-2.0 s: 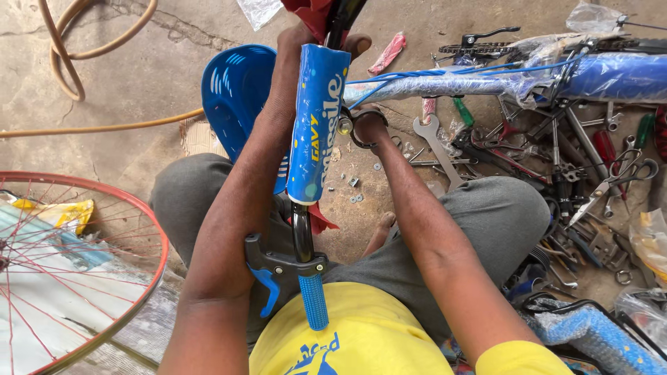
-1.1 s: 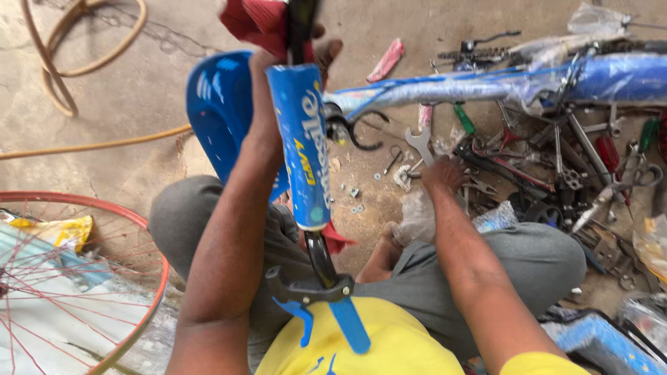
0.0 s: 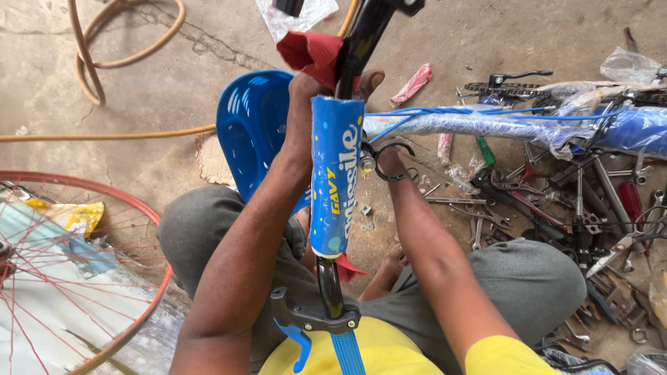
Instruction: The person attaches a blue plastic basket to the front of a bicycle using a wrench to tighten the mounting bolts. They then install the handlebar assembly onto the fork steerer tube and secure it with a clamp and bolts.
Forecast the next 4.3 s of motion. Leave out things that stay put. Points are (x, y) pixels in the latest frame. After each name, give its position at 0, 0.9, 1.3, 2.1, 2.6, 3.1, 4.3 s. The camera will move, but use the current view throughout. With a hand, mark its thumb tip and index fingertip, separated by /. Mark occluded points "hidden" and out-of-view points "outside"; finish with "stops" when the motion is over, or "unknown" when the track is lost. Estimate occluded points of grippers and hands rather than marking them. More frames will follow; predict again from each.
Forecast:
bicycle handlebar with blue pad: (333, 175) (332, 192) (332, 192) (329, 177) (324, 185) (327, 200) (328, 196)
handlebar stem bolt: (367, 164) (367, 164) (373, 176) (359, 163) (355, 175) (364, 183) (366, 172)
left hand: (370, 84)/(365, 93) (361, 91)/(349, 90) (352, 95)/(345, 84) (358, 76)/(342, 73) (354, 87)/(339, 81) (352, 98)/(337, 92) (346, 92)/(335, 77)
right hand: (344, 119)/(349, 108) (399, 193)/(395, 180) (392, 180)/(394, 169) (352, 171)/(381, 155) (352, 181)/(355, 166) (352, 198)/(365, 183) (372, 160)/(378, 158)

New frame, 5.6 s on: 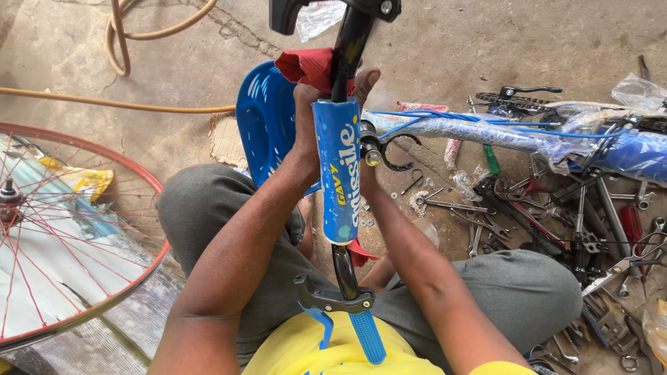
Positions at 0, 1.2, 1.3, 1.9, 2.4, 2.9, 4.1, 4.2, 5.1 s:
bicycle handlebar with blue pad: (339, 170) (333, 159) (332, 161) (329, 160) (330, 159) (325, 158) (304, 140) (304, 141) (309, 162)
handlebar stem bolt: (372, 157) (372, 157) (372, 157) (364, 155) (366, 156) (362, 157) (360, 167) stops
left hand: (370, 80)/(359, 99) (378, 70)/(360, 93) (379, 69)/(360, 98) (379, 70)/(360, 99) (375, 75)/(361, 99) (359, 75)/(353, 85) (365, 70)/(345, 59) (364, 72)/(344, 61) (360, 80)/(345, 70)
right hand: (351, 138)/(347, 132) (394, 201)/(392, 194) (396, 183)/(398, 171) (348, 164)/(372, 151) (351, 172)/(369, 154) (347, 167)/(361, 156) (444, 144)/(455, 143) unknown

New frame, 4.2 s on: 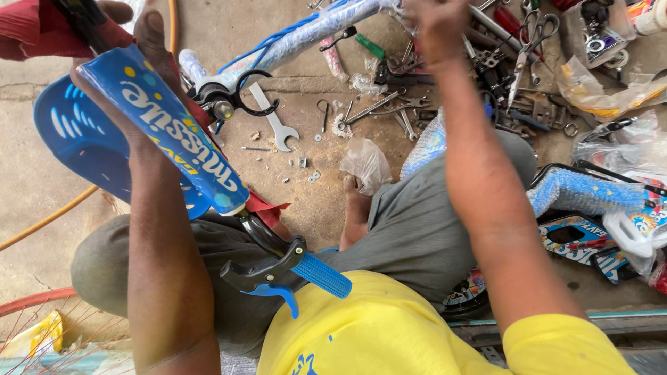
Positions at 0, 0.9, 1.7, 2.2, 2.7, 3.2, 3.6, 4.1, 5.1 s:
bicycle handlebar with blue pad: (165, 127) (184, 143) (210, 136) (208, 136) (212, 136) (213, 140) (204, 141) (206, 141) (207, 134)
long metal ring spanner: hidden (373, 115) (268, 27) (284, 118) (284, 124) (272, 156) (306, 55) (313, 126) (292, 59)
handlebar stem bolt: (222, 109) (222, 109) (229, 111) (228, 112) (237, 118) (235, 110) (240, 113) (239, 108) (241, 104)
left hand: (154, 15)/(129, 19) (159, 27)/(136, 26) (169, 29)/(179, 56) (168, 24)/(175, 47) (171, 28)/(173, 44) (168, 31)/(173, 50) (150, 30)/(160, 51) (143, 36)/(152, 29) (170, 18)/(176, 46)

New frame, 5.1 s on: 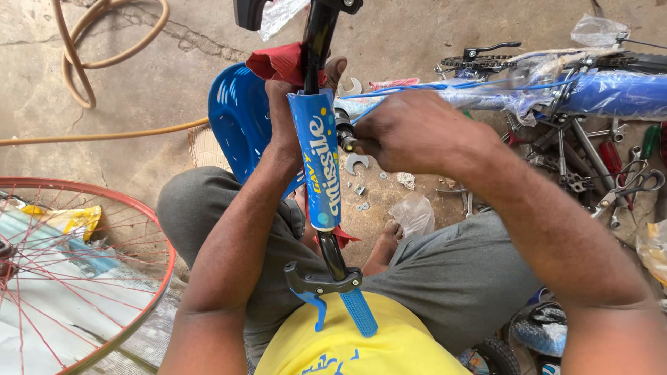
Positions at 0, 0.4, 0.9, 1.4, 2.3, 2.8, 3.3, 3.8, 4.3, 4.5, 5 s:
long metal ring spanner: (409, 130) (377, 198) (368, 185) (433, 128) (358, 188) (426, 116) (386, 187) (357, 183) (427, 132) (364, 182) (428, 128)
left hand: (340, 68)/(331, 87) (333, 71)/(326, 87) (340, 69)/(332, 85) (332, 73)/(328, 80) (327, 72)/(326, 69) (329, 67)/(319, 62) (307, 57)/(320, 62) (327, 64)/(322, 78) (331, 68)/(322, 88) (330, 65)/(318, 81) (332, 70)/(318, 89)
right hand: (366, 149)/(378, 150) (351, 177)/(352, 182) (348, 154)/(348, 170) (367, 156)/(378, 154) (343, 152)/(336, 168) (354, 151)/(368, 150) (359, 169)/(356, 171) (348, 154)/(340, 160) (364, 154)/(370, 150) (348, 154)/(345, 159) (357, 151)/(369, 147)

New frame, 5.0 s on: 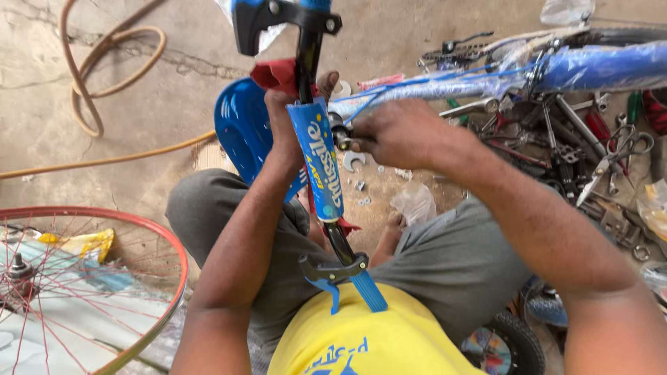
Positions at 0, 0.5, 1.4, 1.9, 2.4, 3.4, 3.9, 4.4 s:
bicycle handlebar with blue pad: (317, 158) (313, 154) (315, 156) (319, 169) (324, 171) (320, 168) stops
long metal ring spanner: (420, 121) (358, 184) (358, 201) (417, 130) (363, 199) (407, 142) (362, 194) (406, 135)
handlebar stem bolt: (343, 143) (341, 138) (343, 146) (347, 148) (353, 157) (348, 150) (347, 159) (346, 139)
left hand: (329, 77)/(318, 95) (291, 67)/(314, 68) (328, 71)/(318, 87) (325, 99)/(310, 95) (333, 106)/(324, 92) (328, 102)/(324, 89) (320, 105)/(316, 101) (322, 100)/(319, 93)
right hand: (358, 148)/(368, 144) (354, 168)/(346, 175) (353, 168)/(345, 181) (352, 153)/(370, 157) (374, 185)/(360, 185) (384, 147)/(391, 154) (364, 193)/(358, 196) (388, 140)/(412, 146)

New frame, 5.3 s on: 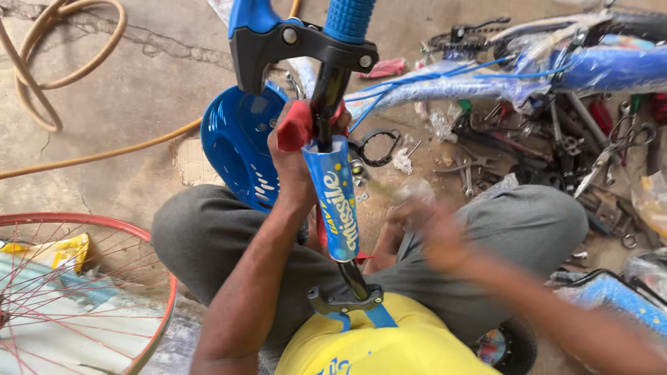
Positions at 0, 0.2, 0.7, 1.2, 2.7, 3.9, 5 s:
long metal ring spanner: (394, 198) (368, 207) (425, 147) (431, 148) (427, 168) (436, 167) (402, 201)
left hand: (330, 121)/(329, 114) (287, 101)/(330, 108) (325, 103)/(331, 101) (339, 118)/(335, 108) (343, 125)/(331, 112) (351, 114)/(336, 110) (313, 103)/(328, 103)
right hand: (401, 198)/(387, 194) (378, 219)/(369, 224) (405, 154)/(427, 150) (446, 158)/(470, 153) (439, 177)/(455, 182) (443, 176)/(447, 184) (411, 204)/(413, 217)

